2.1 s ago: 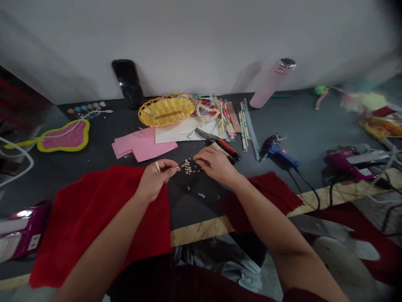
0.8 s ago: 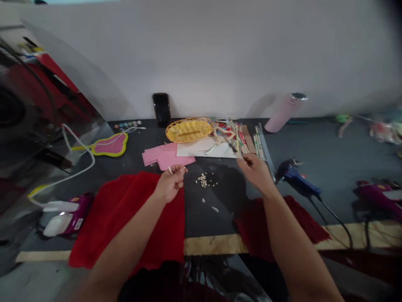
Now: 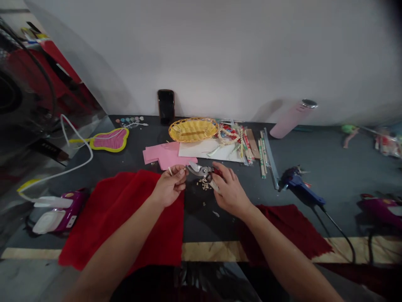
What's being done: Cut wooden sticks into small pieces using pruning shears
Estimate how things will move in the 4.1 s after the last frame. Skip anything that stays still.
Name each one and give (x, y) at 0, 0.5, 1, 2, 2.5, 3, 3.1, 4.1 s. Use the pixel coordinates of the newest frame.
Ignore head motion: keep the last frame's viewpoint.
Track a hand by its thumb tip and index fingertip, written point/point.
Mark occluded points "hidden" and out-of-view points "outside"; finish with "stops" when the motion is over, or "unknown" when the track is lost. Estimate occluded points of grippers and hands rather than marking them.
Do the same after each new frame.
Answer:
pruning shears with red and white handles: (206, 173) (202, 174) (203, 176) (231, 160) (232, 160) (240, 161) (241, 158) (205, 174)
short thin wooden stick: (171, 171) (172, 172) (173, 172) (175, 174) (184, 180) (181, 173) (184, 168) (184, 170)
left hand: (187, 172)/(183, 172) (188, 173)/(183, 175) (190, 174)/(184, 177) (192, 176)/(191, 172) (200, 185)/(200, 181) (187, 168)/(191, 166) (187, 169)/(191, 164) (189, 173)/(186, 172)
right hand: (217, 188)/(208, 176) (215, 188)/(207, 177) (212, 188)/(210, 167) (226, 170)/(230, 167) (228, 171)/(229, 168) (243, 171)/(236, 165) (234, 176)/(231, 164) (219, 190)/(208, 180)

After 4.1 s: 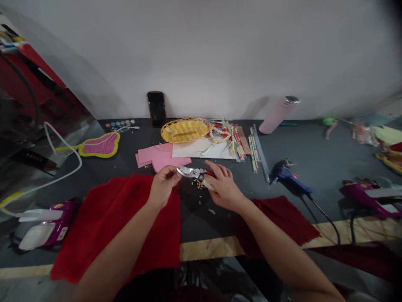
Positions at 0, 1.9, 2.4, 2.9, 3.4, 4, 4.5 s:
left hand: (182, 173)/(180, 173) (185, 176)/(185, 179) stops
right hand: (213, 188)/(202, 179) (207, 185)/(204, 166) (209, 187)/(205, 169) (209, 187)/(205, 167) (207, 186)/(205, 167) (206, 188)/(204, 171) (205, 185)/(205, 166)

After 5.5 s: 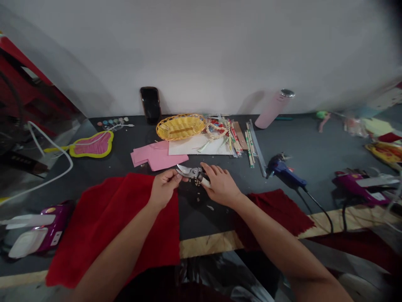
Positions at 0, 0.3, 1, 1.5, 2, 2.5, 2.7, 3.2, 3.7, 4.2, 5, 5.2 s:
right hand: (203, 182)/(202, 164) (204, 184)/(201, 169) (204, 184)/(201, 165) (204, 183)/(202, 166) (204, 185)/(200, 167) (203, 182)/(202, 165) (203, 183)/(201, 164) (203, 183)/(202, 168) (204, 184)/(200, 166) (205, 183)/(203, 167) (205, 186)/(201, 173) (206, 185)/(201, 169)

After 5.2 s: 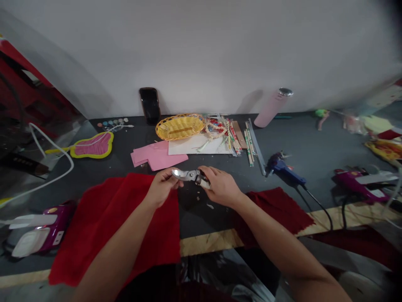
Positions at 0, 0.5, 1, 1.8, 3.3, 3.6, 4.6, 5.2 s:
pruning shears with red and white handles: (195, 176) (209, 167) (208, 166) (208, 166) (198, 170) stops
short thin wooden stick: (174, 174) (178, 170) (180, 170) (190, 177) (178, 167) stops
left hand: (181, 174)/(181, 177) (180, 171)/(182, 172) (180, 171)/(183, 171) (188, 182)/(193, 183) (180, 170)/(179, 170) (182, 171)/(181, 173) (184, 174)/(184, 174) (185, 174)/(185, 173)
right hand: (205, 183)/(200, 168) (221, 173)/(212, 155) (226, 171)/(214, 156) (224, 171)/(212, 156) (207, 180)/(202, 173) (204, 181)/(200, 173) (202, 182)/(199, 163) (205, 182)/(200, 164)

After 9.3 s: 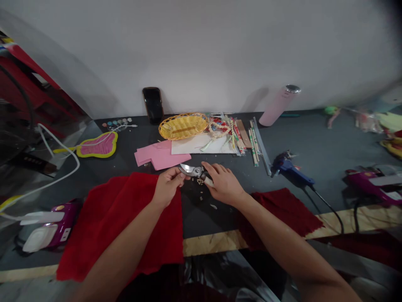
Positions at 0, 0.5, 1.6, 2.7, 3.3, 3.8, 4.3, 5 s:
left hand: (186, 173)/(187, 176) (186, 174)/(186, 179) (186, 172)/(186, 176) (186, 175)/(186, 181) (189, 179)/(187, 184) (187, 174)/(187, 176) (187, 175)/(188, 180) (188, 175)/(187, 177)

